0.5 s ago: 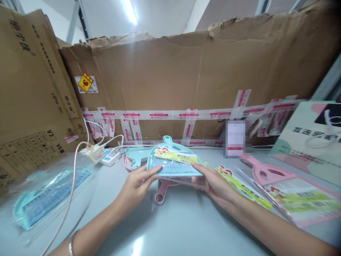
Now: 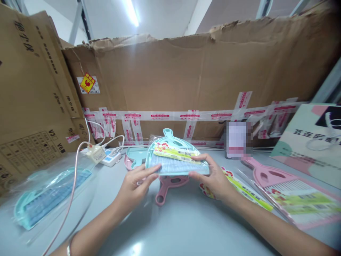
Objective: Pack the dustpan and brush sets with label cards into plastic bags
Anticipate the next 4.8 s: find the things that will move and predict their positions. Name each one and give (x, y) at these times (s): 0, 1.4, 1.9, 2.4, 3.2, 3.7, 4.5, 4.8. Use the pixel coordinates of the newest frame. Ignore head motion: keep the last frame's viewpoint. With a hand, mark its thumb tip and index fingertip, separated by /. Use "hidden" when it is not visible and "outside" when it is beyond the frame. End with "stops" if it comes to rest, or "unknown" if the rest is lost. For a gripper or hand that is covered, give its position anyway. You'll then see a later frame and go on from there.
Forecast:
bagged teal dustpan and brush set: (176, 156) (231, 140) (268, 166) (294, 184) stops
teal dustpan: (136, 156) (136, 156) (136, 156) (143, 153) (175, 196) (182, 195) (176, 202) (174, 204)
teal brush with blue bristles: hidden (178, 159) (178, 159) (178, 159) (178, 159) (178, 159) (187, 154) (199, 129)
left hand: (156, 174)/(159, 163) (150, 163)/(153, 164) (149, 164)/(155, 168) (146, 163)/(149, 155) (143, 173)/(149, 181) (153, 168)/(160, 160) (160, 177)/(164, 168) (161, 180)/(165, 172)
right hand: (190, 175)/(192, 161) (243, 141)/(238, 131) unknown

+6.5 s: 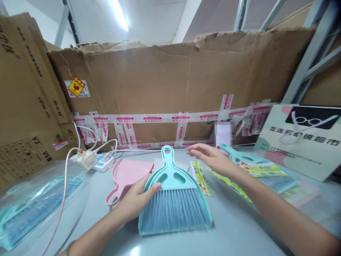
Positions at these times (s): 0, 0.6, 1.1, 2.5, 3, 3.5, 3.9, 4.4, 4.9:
teal dustpan: (173, 199) (171, 196) (167, 191) (168, 185) (170, 178) (169, 183) (189, 158) (199, 156) (196, 161)
teal brush with blue bristles: (172, 193) (170, 190) (167, 185) (165, 174) (166, 165) (164, 171) (184, 146) (194, 146) (190, 150)
green-yellow label card: (230, 183) (234, 193) (214, 194) (174, 184) (180, 177) (179, 180) (201, 156) (209, 154) (205, 158)
clear plastic bag: hidden hidden hidden hidden hidden (46, 188) (96, 137) (147, 175) (146, 180)
left hand: (161, 183)/(163, 173) (159, 180)/(161, 171) (156, 175)/(156, 169) (161, 182)/(153, 168) (140, 167)/(135, 154) (66, 161)/(57, 171) (93, 143)/(98, 137) (140, 178)/(148, 170) (144, 201)/(152, 173)
right hand: (191, 152)/(188, 152) (211, 173)/(211, 167) (202, 190)/(202, 176) (179, 173)/(189, 161) (175, 173)/(172, 169) (177, 174)/(171, 165) (194, 154)/(191, 144) (203, 153)/(204, 145) (200, 157)/(198, 151)

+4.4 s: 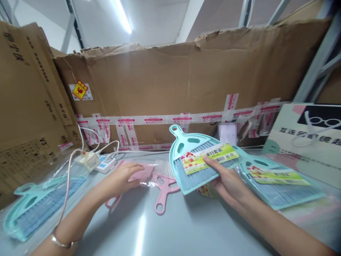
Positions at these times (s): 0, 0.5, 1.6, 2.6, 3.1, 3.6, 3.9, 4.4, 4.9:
teal dustpan: (200, 159) (197, 164) (190, 193) (175, 186) (171, 187) (169, 185) (169, 188) (169, 181) (169, 181)
teal brush with blue bristles: (194, 149) (190, 152) (182, 184) (171, 173) (167, 175) (165, 172) (165, 175) (167, 170) (167, 175)
green-yellow label card: (209, 158) (206, 162) (199, 183) (188, 181) (187, 179) (176, 183) (173, 187) (175, 187) (171, 179)
clear plastic bag: (147, 178) (145, 182) (112, 183) (158, 146) (162, 146) (161, 151) (162, 158) (166, 165) (167, 173)
left hand: (140, 181)/(148, 172) (143, 205)/(152, 176) (112, 153)/(111, 148) (168, 192)/(157, 166) (163, 185)/(157, 167) (159, 184)/(156, 167) (157, 183)/(157, 170) (155, 175)/(153, 172) (157, 180)/(154, 173)
right hand: (204, 156)/(205, 147) (201, 160)/(199, 154) (195, 176)/(189, 172) (184, 175)/(182, 167) (185, 174)/(187, 169) (192, 168)/(184, 166) (185, 176)/(181, 170) (187, 187)/(177, 175) (183, 177)/(179, 174)

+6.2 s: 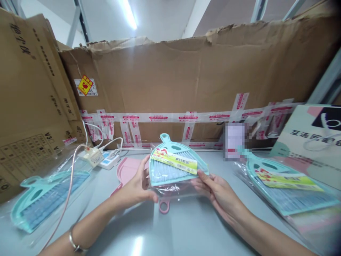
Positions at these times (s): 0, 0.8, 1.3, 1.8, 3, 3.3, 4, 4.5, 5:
teal dustpan: (175, 164) (174, 163) (172, 162) (181, 163) (249, 171) (266, 173) stops
teal brush with blue bristles: (174, 155) (173, 154) (172, 153) (179, 152) (245, 159) (261, 160) stops
green-yellow label card: (175, 161) (173, 162) (171, 163) (182, 163) (251, 169) (270, 170) stops
clear plastic bag: (175, 171) (174, 165) (172, 165) (181, 166) (253, 177) (271, 179) stops
pink dustpan: (129, 171) (129, 171) (129, 171) (129, 171) (136, 170) (136, 165) (189, 188) (166, 174) (149, 160)
pink brush with white bristles: (168, 193) (168, 193) (168, 193) (168, 193) (168, 193) (168, 193) (168, 193) (170, 207) (171, 201)
left hand: (161, 197)/(156, 158) (153, 171)/(157, 178) (152, 173)/(149, 156) (160, 178)/(158, 159) (146, 177)/(143, 181) (137, 176)/(143, 178) (155, 192)/(164, 194) (149, 164)/(148, 158) (134, 157)/(136, 152)
right hand: (194, 171)/(195, 176) (197, 171)/(196, 173) (193, 175)/(186, 164) (202, 162)/(201, 161) unknown

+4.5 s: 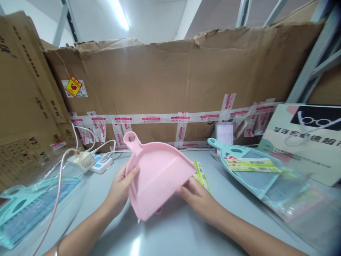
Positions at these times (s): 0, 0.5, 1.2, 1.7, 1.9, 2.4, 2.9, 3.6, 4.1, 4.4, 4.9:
pink dustpan: (158, 176) (141, 162) (167, 196) (171, 200) (173, 204) (186, 225) (184, 224) (173, 213) (170, 210) stops
pink brush with white bristles: (161, 209) (163, 202) (170, 194) (172, 195) (173, 196) (185, 212) (184, 212) (173, 201) (169, 197) stops
green-yellow label card: (201, 176) (201, 176) (201, 176) (201, 176) (201, 176) (201, 176) (201, 176) (201, 176) (201, 182) (203, 185) (204, 187)
left hand: (141, 166)/(141, 160) (126, 159)/(128, 154) (162, 193)/(164, 172) (162, 192)/(168, 180) (162, 190)/(167, 185) (169, 198)/(164, 209) (169, 198)/(164, 209) (161, 188)/(162, 193) (159, 186)/(161, 190) stops
right hand: (175, 186)/(169, 175) (173, 209)/(165, 210) (184, 180)/(175, 173) (182, 179)/(182, 177) (181, 177)/(182, 169) (176, 175)/(171, 180) (175, 177)/(173, 184) (192, 170)/(193, 159) (192, 176)/(196, 173) (195, 181)/(198, 165) (197, 186)/(190, 165)

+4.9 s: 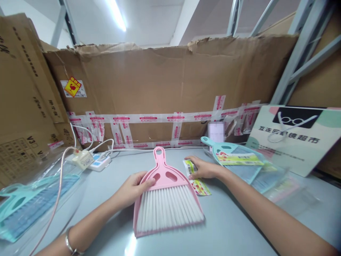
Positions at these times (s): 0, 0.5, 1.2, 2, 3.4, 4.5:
pink dustpan: (166, 197) (157, 180) (155, 170) (168, 176) (181, 184) (173, 171)
pink brush with white bristles: (166, 188) (156, 173) (150, 163) (160, 169) (170, 176) (168, 162)
green-yellow label card: (196, 178) (188, 156) (161, 164) (170, 171) (186, 173) (175, 165)
clear plastic bag: hidden (45, 190) (45, 190) (43, 183) (127, 182) (158, 152)
left hand: (156, 179)/(157, 183) (149, 168)/(150, 170) (156, 173)/(150, 160) (59, 153)/(50, 159) (130, 172)/(129, 173) (146, 167)/(138, 152)
right hand: (191, 180)/(185, 162) (189, 150)/(191, 154) (173, 167)/(186, 156) (172, 169)/(169, 166) (182, 169)/(176, 168) (177, 171)/(176, 166)

